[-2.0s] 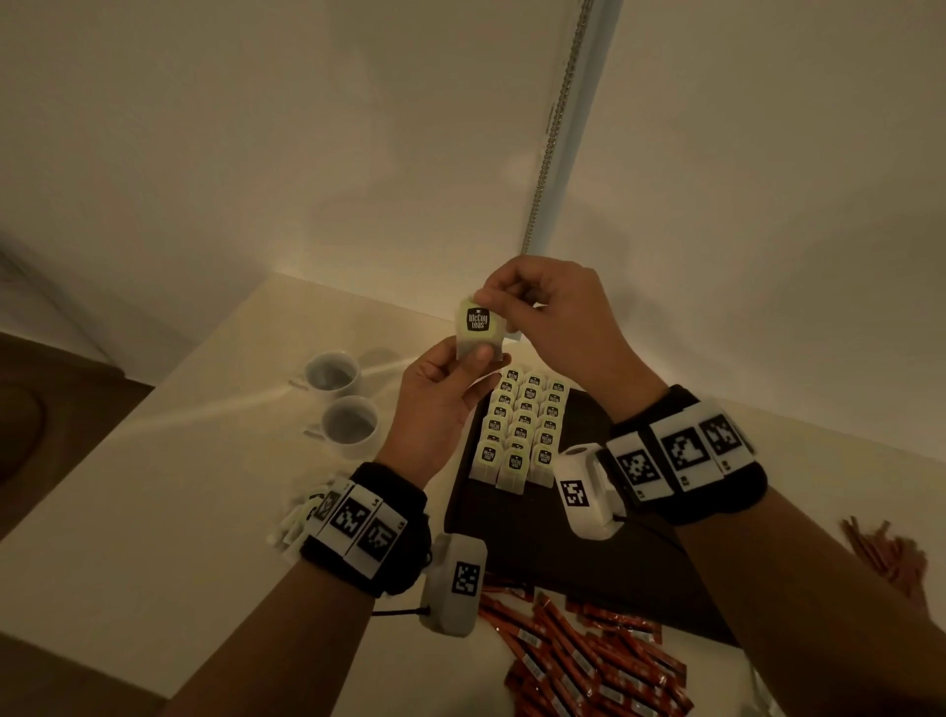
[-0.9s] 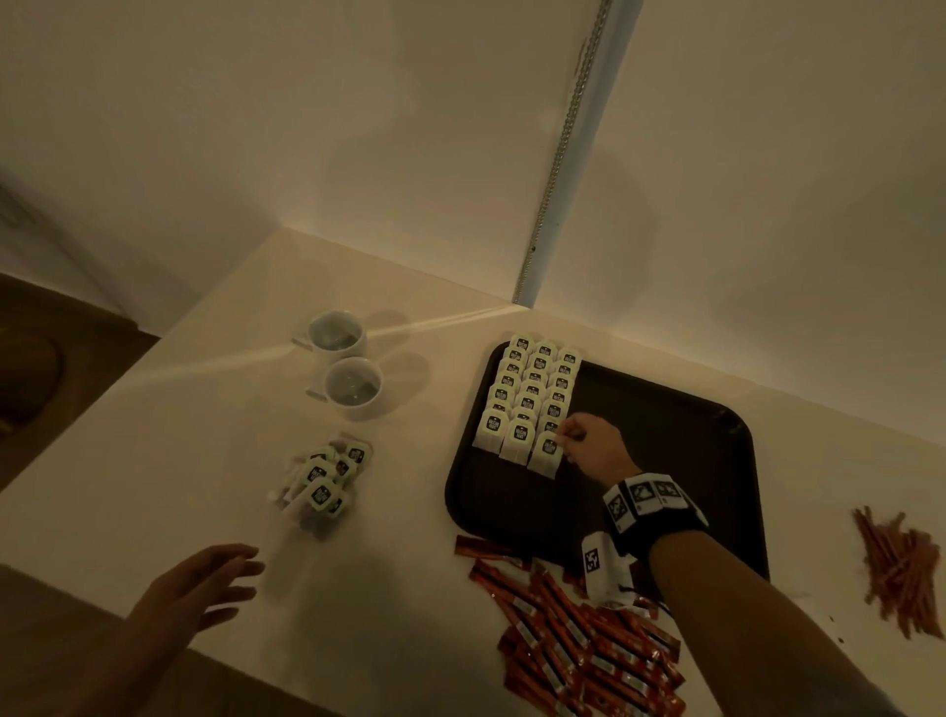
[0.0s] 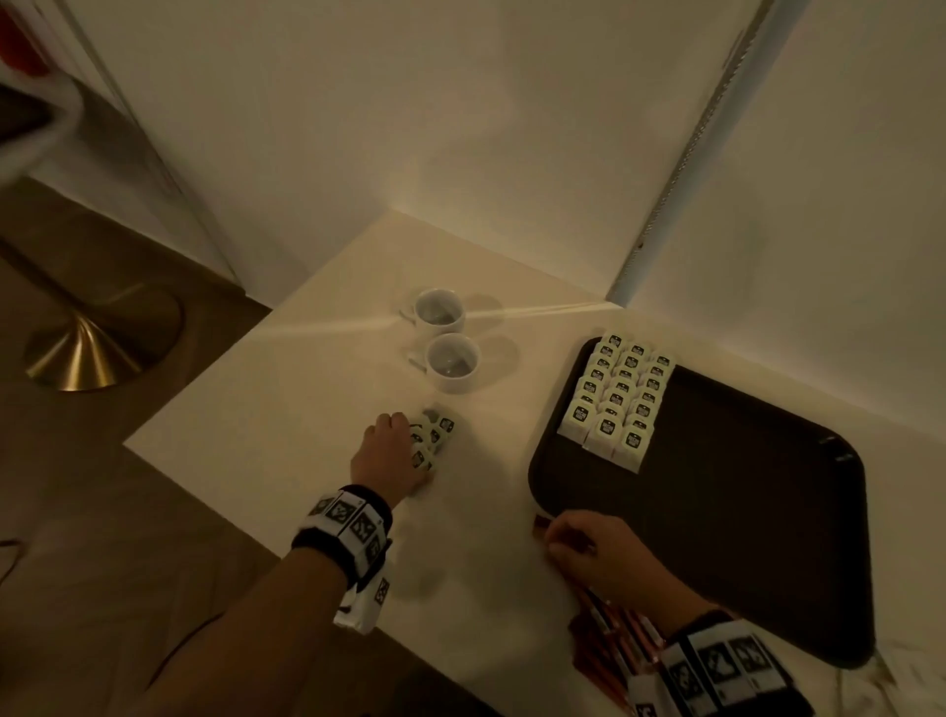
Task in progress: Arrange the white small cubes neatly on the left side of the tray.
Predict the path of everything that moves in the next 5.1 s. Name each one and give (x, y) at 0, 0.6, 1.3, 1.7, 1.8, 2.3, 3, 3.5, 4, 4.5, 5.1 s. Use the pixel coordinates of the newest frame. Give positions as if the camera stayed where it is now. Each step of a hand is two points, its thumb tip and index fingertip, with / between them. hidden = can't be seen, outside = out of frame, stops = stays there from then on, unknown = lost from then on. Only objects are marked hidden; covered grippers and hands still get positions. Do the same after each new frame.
white tea bag packet: hidden hidden hidden hidden hidden (431, 455) (572, 297) (596, 286) (613, 276) (615, 274) (623, 318)
white tea bag packet: hidden (413, 431) (539, 356) (491, 339) (459, 335) (388, 332) (524, 339) (553, 329) (566, 327) (558, 324) (535, 357)
white tea bag packet: hidden (398, 422) (516, 338) (462, 325) hidden hidden hidden hidden hidden hidden hidden
left hand: (433, 469)/(403, 428) (429, 437)/(409, 441) (531, 335)/(561, 343) (489, 323)/(512, 320) (468, 317)/(489, 308) (423, 324)/(415, 331) (557, 310)/(566, 306) (592, 317)/(602, 307) (606, 307)/(612, 290) (596, 304)/(597, 291) (528, 301)/(559, 312)
right hand: (548, 548)/(541, 543) (547, 527)/(538, 524) (541, 361)/(546, 326) (538, 354)/(534, 355) (485, 422)/(490, 418) (424, 460)/(436, 450) (549, 268)/(565, 264) (584, 249)/(582, 240) (607, 243)/(605, 245) (624, 246)/(625, 242) (632, 298)/(628, 293)

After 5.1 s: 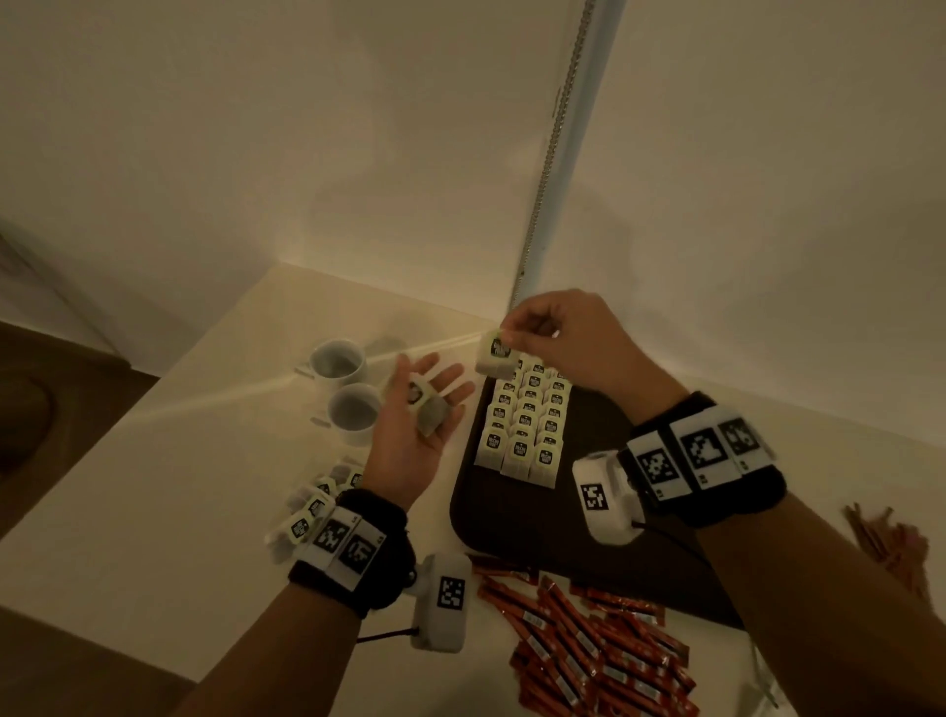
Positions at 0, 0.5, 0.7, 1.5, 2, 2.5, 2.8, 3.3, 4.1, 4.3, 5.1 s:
white tea bag packet: (497, 355) (488, 472) (487, 466) stops
white tea bag packet: (424, 404) (375, 403) (375, 404) (448, 386) (481, 329) (477, 323) (481, 325) (518, 349) (515, 474) stops
white tea bag packet: hidden hidden hidden (423, 386) (446, 365) (447, 358) (443, 362) (435, 401) (394, 411) (395, 410) (472, 311)
left hand: (406, 351)/(442, 354) (328, 358)/(407, 360) (331, 357)/(409, 365) (399, 337)/(464, 357) (488, 356)/(488, 326) (482, 341)/(492, 328) (485, 347)/(490, 333) (434, 347)/(465, 357) (365, 363)/(427, 379) (362, 360)/(426, 376) (484, 343)/(493, 322)
right hand: (502, 335)/(498, 331) (497, 453)/(495, 449) (498, 448)/(498, 446) (430, 397)/(437, 358) (466, 293)/(467, 288) (459, 279)/(469, 286) (468, 282)/(475, 290) (521, 321)/(521, 319) (521, 455)/(523, 453) (519, 454)/(523, 452) (455, 273)/(458, 275)

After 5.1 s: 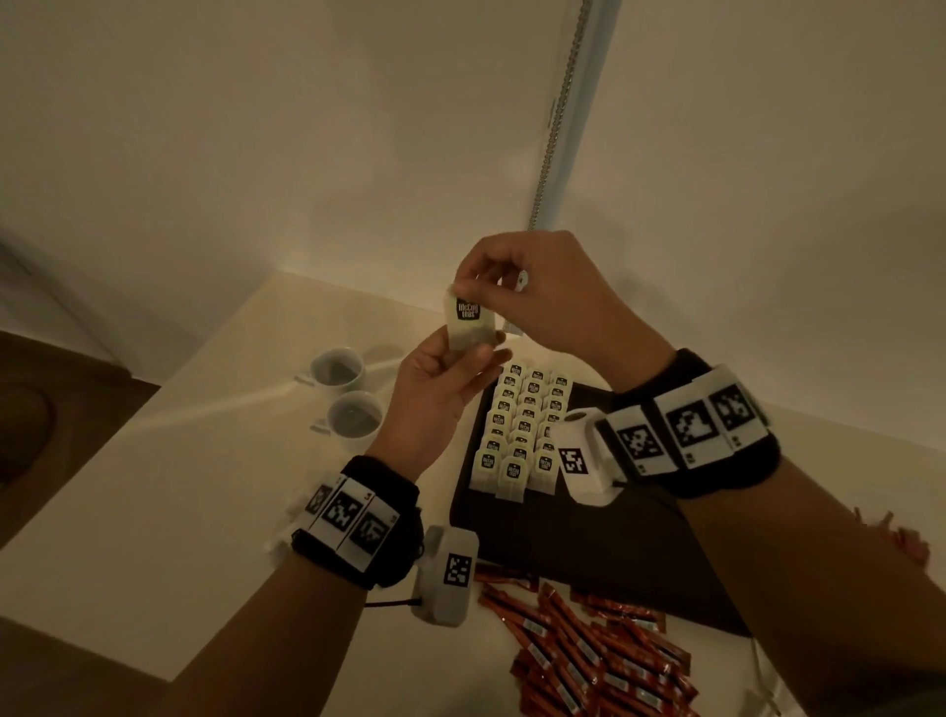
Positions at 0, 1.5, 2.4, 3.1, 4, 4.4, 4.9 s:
white tea bag packet: (470, 319) (551, 487) hidden (538, 488) stops
white tea bag packet: hidden hidden hidden hidden hidden (368, 459) (443, 431)
white tea bag packet: hidden hidden hidden hidden hidden (334, 454) (385, 438)
left hand: (483, 351)/(491, 330) (364, 479)/(377, 472) (292, 551)/(280, 518) (301, 547)/(287, 525) (303, 515)/(290, 501) (365, 478)/(354, 476) (431, 406)/(457, 406)
right hand: (453, 282)/(456, 284) (558, 468)/(552, 463) (522, 485)/(522, 479) (527, 574)/(518, 569) (524, 568)/(515, 566) (449, 505)/(444, 496) (444, 412)/(442, 411)

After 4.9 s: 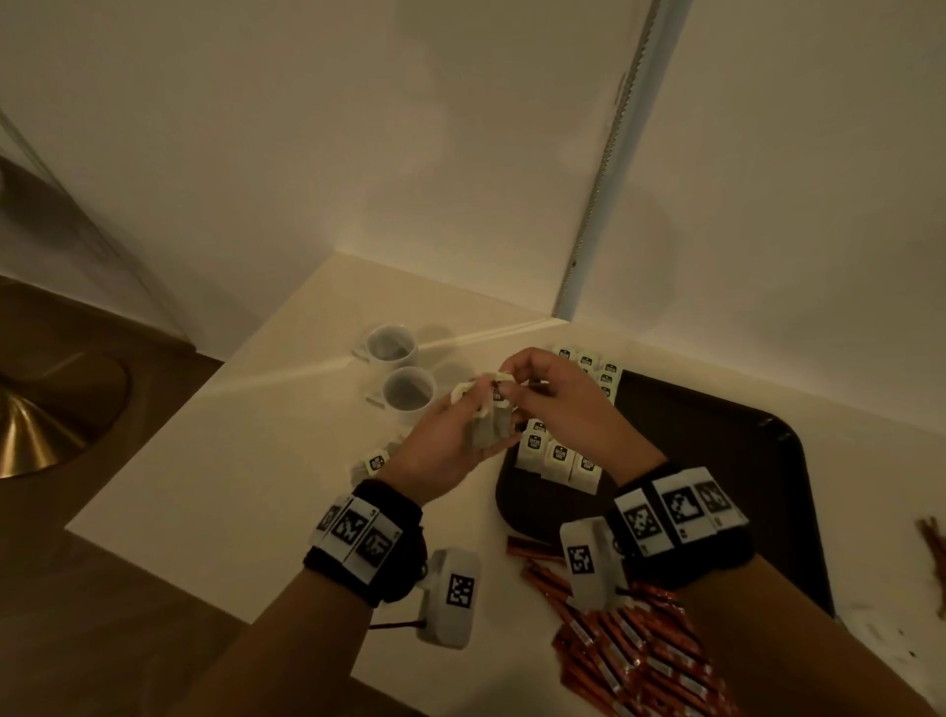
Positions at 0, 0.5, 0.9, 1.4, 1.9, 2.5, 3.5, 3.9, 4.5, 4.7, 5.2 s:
white tea bag packet: (500, 402) (541, 327) (559, 326) (548, 316) (551, 318) (545, 463) (531, 463) stops
white tea bag packet: (441, 407) (505, 388) (518, 369) (507, 363) (511, 361) (460, 379) (490, 371) (518, 357) (542, 310) (541, 311) (568, 330)
white tea bag packet: hidden hidden hidden hidden hidden hidden hidden hidden (509, 358) (526, 370) (519, 387)
left hand: (489, 378)/(512, 381) (522, 367)/(533, 353) (542, 351)/(551, 338) (533, 344)/(536, 331) (546, 352)/(549, 340) (444, 337)/(471, 347) (452, 328)/(519, 344) (498, 325)/(533, 341) (537, 332)/(552, 327) (543, 339)/(562, 336) (516, 341)/(539, 343)
right hand: (501, 384)/(499, 383) (539, 297)/(556, 310) (537, 292)/(536, 280) (544, 300)/(562, 300) (549, 295)/(551, 291) (552, 446)/(547, 442) (482, 380)/(479, 344) (517, 343)/(526, 329) (527, 278)/(525, 279) (530, 277)/(527, 280) (567, 301)/(559, 300)

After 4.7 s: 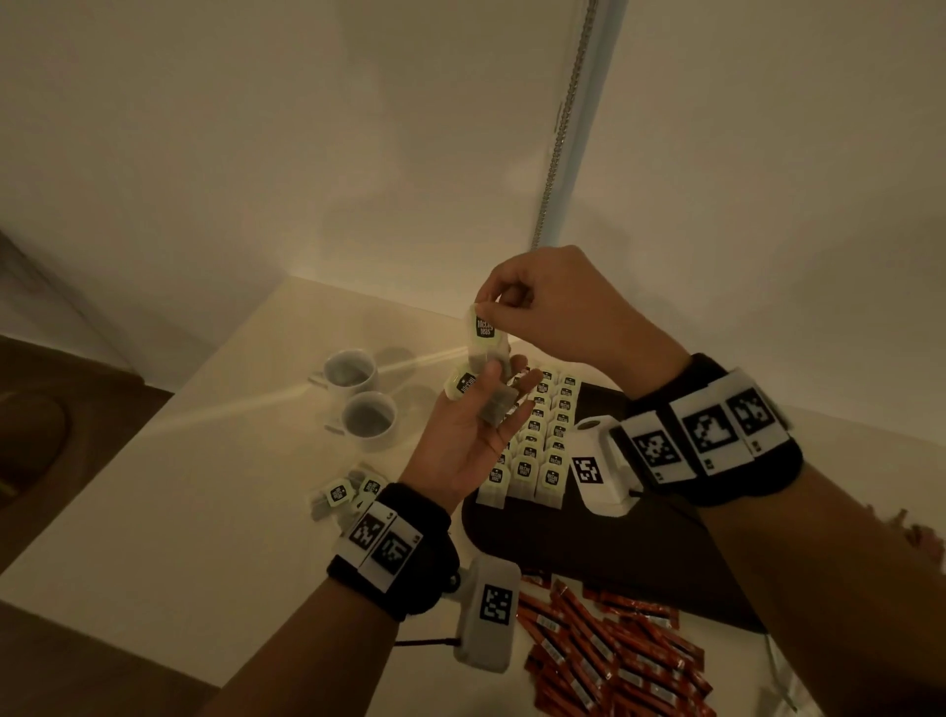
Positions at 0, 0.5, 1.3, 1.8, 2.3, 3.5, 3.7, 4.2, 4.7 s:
white tea bag packet: (486, 337) (514, 353) (522, 494) stops
white tea bag packet: (479, 393) (475, 410) (413, 410) (459, 410) (483, 349) (559, 488) (557, 522) (548, 499) (549, 501)
left hand: (494, 362)/(512, 358) (468, 365)/(493, 365) (373, 363)/(435, 381) (419, 346)/(484, 376) (499, 381)/(500, 352) (388, 478)/(398, 469) (330, 525)/(344, 515) (292, 555)/(305, 543) (375, 519)/(354, 460)
right hand: (478, 302)/(475, 304) (515, 324)/(507, 323) (531, 474)/(530, 470) (467, 372)/(464, 368) (489, 337)/(486, 330) (570, 471)/(563, 465) (564, 503)/(560, 500) (557, 478)/(559, 475) (544, 592)/(534, 586)

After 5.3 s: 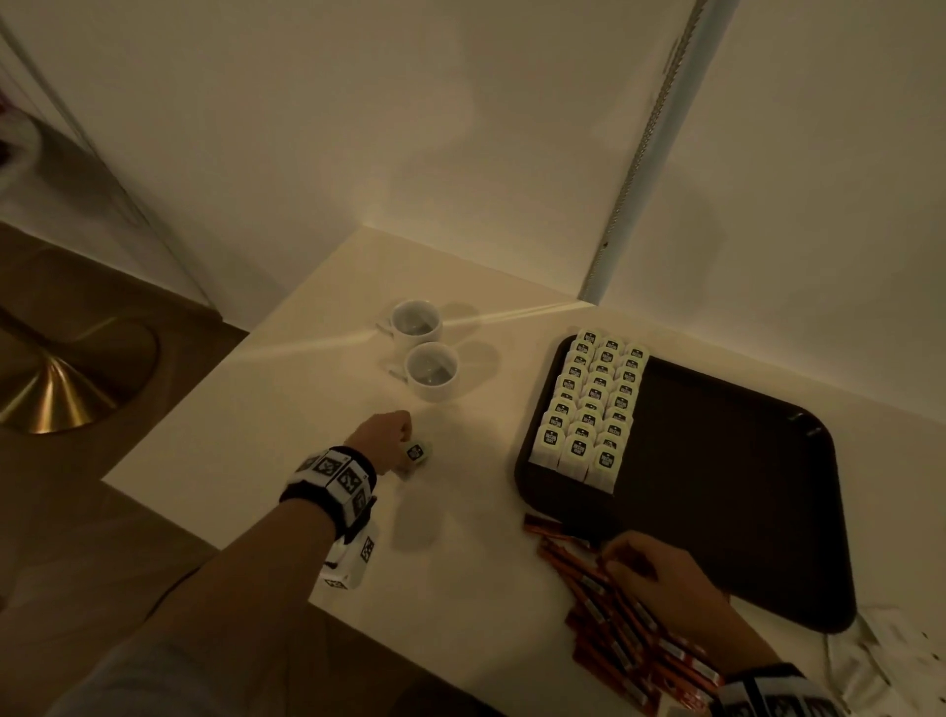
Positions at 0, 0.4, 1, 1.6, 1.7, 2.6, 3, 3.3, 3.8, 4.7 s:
white tea bag packet: (414, 454) (526, 415) (586, 366) (568, 386) (559, 394) (564, 373) (582, 335) (597, 310) (598, 302) (598, 298)
pair of white tea bag packets: hidden hidden (521, 399) (508, 402) (518, 407) (543, 388) (548, 379) (558, 352) (584, 359) (599, 360)
left hand: (404, 453)/(402, 443) (537, 423)/(538, 420) (526, 380)/(535, 368) (501, 348)/(541, 372) (516, 353)/(553, 367) (550, 346)/(587, 355) (562, 350)/(581, 356) (549, 313)/(584, 322) (586, 327)/(606, 323) (606, 329)/(620, 325)
right hand: (607, 566)/(598, 559) (538, 441)/(550, 397) (575, 372)/(570, 354) (567, 384)/(555, 370) (563, 389)/(551, 378) (565, 368)/(564, 350) (596, 313)/(593, 309) (594, 273)/(607, 282) (605, 258)/(659, 288) (601, 258)/(628, 283)

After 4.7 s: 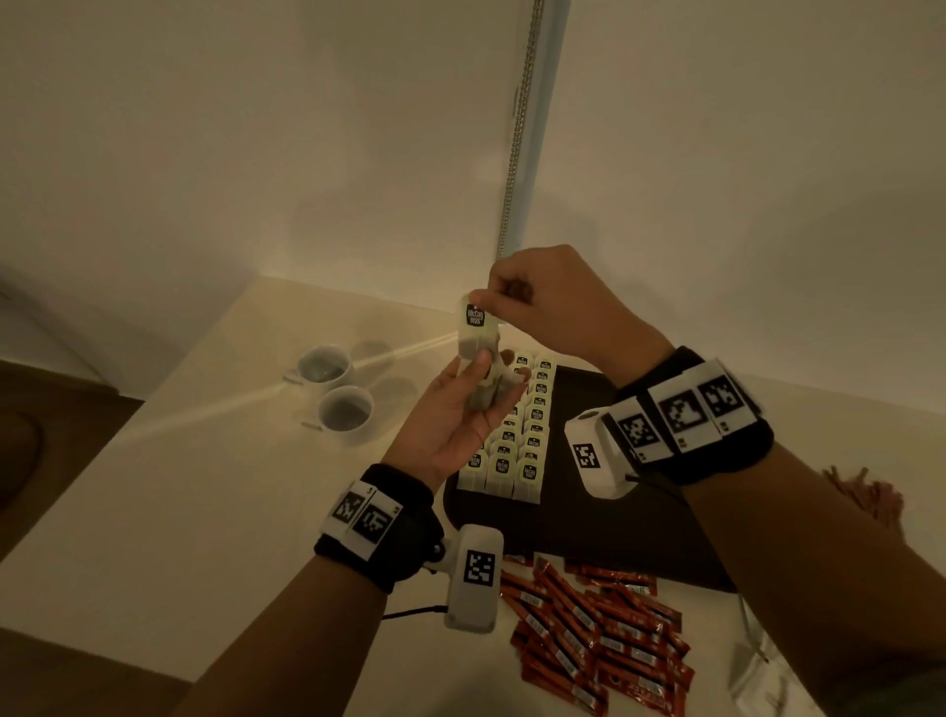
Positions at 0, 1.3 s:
white tea bag packet: (477, 327) (472, 490)
pair of white tea bag packets: (488, 384) (379, 409)
left hand: (487, 355)/(500, 349) (354, 381)/(389, 378)
right hand: (470, 292)/(500, 311) (483, 470)/(481, 467)

